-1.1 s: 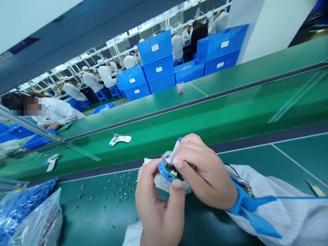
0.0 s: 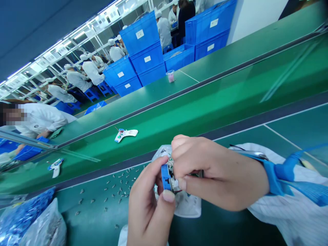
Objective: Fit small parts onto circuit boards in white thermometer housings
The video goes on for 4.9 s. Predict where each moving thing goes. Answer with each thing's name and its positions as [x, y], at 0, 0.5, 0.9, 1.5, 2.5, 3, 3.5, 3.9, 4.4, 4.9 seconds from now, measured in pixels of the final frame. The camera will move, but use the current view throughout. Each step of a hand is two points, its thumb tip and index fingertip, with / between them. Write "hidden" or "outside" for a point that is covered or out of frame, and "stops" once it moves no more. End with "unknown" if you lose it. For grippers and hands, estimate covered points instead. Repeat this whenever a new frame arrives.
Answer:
white thermometer housing with circuit board and blue display: [175, 183] [178, 181] [175, 179] [181, 120] [202, 107] stops
white thermometer housing with circuit board and blue display: [126, 134] [126, 134] [126, 134] [126, 134] [129, 127] hidden hidden [118, 175] [158, 170] [147, 172]
left hand: [172, 182]/[169, 157] [178, 182]/[172, 158] [170, 185]/[168, 163] [174, 179]/[165, 152] [155, 167]/[158, 166] [143, 167]/[130, 171] [128, 172]/[132, 163] [141, 167]/[136, 157] [172, 173]/[162, 163] [138, 166]/[136, 159]
right hand: [178, 175]/[204, 189] [181, 173]/[203, 187] [176, 171]/[191, 184] [189, 106]/[192, 116] [156, 128]/[157, 128] [168, 146]/[157, 149] [164, 151]/[155, 152] [164, 152]/[152, 139] [161, 168]/[170, 174] [170, 144]/[162, 146]

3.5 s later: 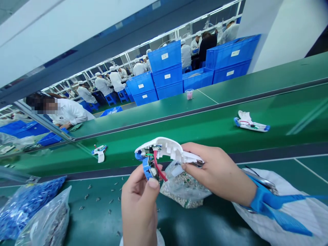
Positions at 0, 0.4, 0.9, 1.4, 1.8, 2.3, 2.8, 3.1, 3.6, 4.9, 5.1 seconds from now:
white thermometer housing with circuit board and blue display: hidden hidden [203, 165] [191, 164] [184, 160] [191, 173] [199, 179] [203, 174] [216, 174] [208, 175] [203, 177]
left hand: [157, 170]/[156, 164] [167, 170]/[160, 159] [193, 184]/[185, 171] [165, 168]/[161, 162] [173, 166]/[172, 160] [186, 170]/[182, 167] [193, 176]/[189, 173] [192, 179]/[186, 173] [189, 183]/[181, 166] [202, 193]/[190, 167] [196, 194]/[181, 165]
right hand: [184, 161]/[176, 160] [187, 161]/[175, 146] [185, 175]/[194, 183] [194, 155]/[185, 155] [187, 185]/[183, 194] [197, 198]/[199, 203] [201, 196]/[202, 205] [200, 181]/[202, 194] [193, 168]/[198, 182] [202, 176]/[219, 195] [202, 179]/[218, 199]

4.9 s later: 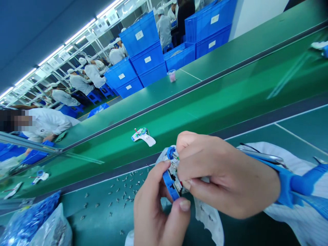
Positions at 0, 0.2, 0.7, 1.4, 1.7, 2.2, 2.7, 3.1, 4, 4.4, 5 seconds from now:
white thermometer housing with circuit board and blue display: [182, 183] [178, 184] [175, 178] [196, 163] [192, 149] [211, 97] stops
white thermometer housing with circuit board and blue display: [143, 136] [143, 136] [143, 136] [143, 136] [143, 136] [143, 136] [154, 114] [148, 169] [148, 177] [149, 210] [144, 177]
left hand: [186, 191]/[172, 164] [183, 188]/[164, 161] [180, 183]/[162, 160] [170, 173]/[154, 148] [169, 175]/[155, 149] [174, 179]/[171, 157] [171, 175]/[172, 160] [181, 171]/[184, 168] [159, 172]/[181, 180] unknown
right hand: [185, 172]/[204, 189] [185, 176]/[204, 193] [182, 173]/[200, 188] [179, 148]/[185, 157] [177, 125]/[182, 135] [183, 114]/[187, 114] [168, 123]/[172, 121] [165, 141]/[163, 144] [162, 148]/[162, 151] [163, 158]/[164, 162] [166, 143]/[163, 147]

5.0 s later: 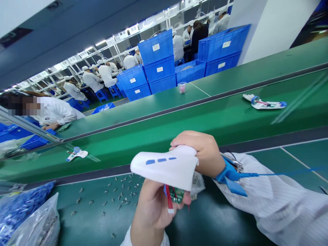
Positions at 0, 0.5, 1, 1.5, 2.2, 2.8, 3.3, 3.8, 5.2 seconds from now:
white thermometer housing with circuit board and blue display: hidden hidden hidden hidden [144, 162] [173, 178] [176, 175] [175, 173] [194, 171]
left hand: [171, 171]/[184, 170] [159, 161]/[157, 150] [161, 161]/[161, 155] [162, 160]/[161, 152] [128, 161]/[123, 152] [164, 160]/[161, 152] [165, 161]/[161, 153] [164, 161]/[164, 154] [178, 175]/[168, 157]
right hand: [175, 147]/[172, 151] [176, 142]/[169, 139] [180, 138]/[171, 128] [181, 137]/[173, 125] [169, 176]/[181, 181] [179, 175]/[170, 185] [191, 173]/[187, 188] [183, 180]/[182, 191] [185, 163]/[192, 177]

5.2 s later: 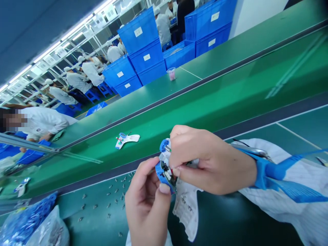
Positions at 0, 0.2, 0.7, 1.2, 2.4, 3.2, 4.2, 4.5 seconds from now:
white thermometer housing with circuit board and blue display: [177, 183] [180, 181] [184, 187] [184, 186] [184, 119] [296, 60] stops
white thermometer housing with circuit board and blue display: [127, 139] [127, 139] [127, 139] [127, 139] [127, 139] hidden [141, 151] [171, 182]
left hand: [169, 178]/[156, 159] [169, 177]/[159, 160] [177, 179]/[170, 164] [179, 186]/[169, 167] [186, 189]/[170, 153] [181, 181]/[181, 165] [116, 177]/[124, 167] [172, 181]/[152, 175]
right hand: [175, 162]/[184, 177] [175, 163]/[183, 180] [183, 169]/[203, 183] [183, 171]/[202, 188] [187, 100]/[187, 105] unknown

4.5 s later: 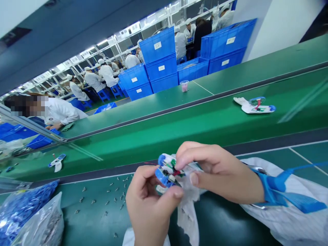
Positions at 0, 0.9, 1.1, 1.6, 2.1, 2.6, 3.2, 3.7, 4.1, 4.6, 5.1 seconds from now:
white thermometer housing with circuit board and blue display: [179, 184] [178, 181] [181, 183] [181, 185] [178, 189] [176, 177] [180, 175] [185, 179] [189, 183] [190, 184] [186, 189]
left hand: [184, 181]/[165, 173] [156, 162]/[164, 161] [161, 166]/[169, 163] [162, 171]/[166, 162] [163, 182]/[163, 167] [167, 171]/[162, 163] [174, 169]/[170, 161] [180, 176]/[176, 159] [188, 180]/[180, 158] [195, 182]/[186, 158] [200, 191]/[187, 163]
right hand: [183, 176]/[177, 171] [187, 162]/[175, 161] [181, 172]/[172, 172] [177, 159]/[178, 167] [177, 175]/[177, 183] [179, 158]/[181, 168] [179, 151]/[178, 166] [187, 169]/[201, 186] [195, 171]/[209, 188] [194, 175]/[223, 186] [195, 181]/[219, 195]

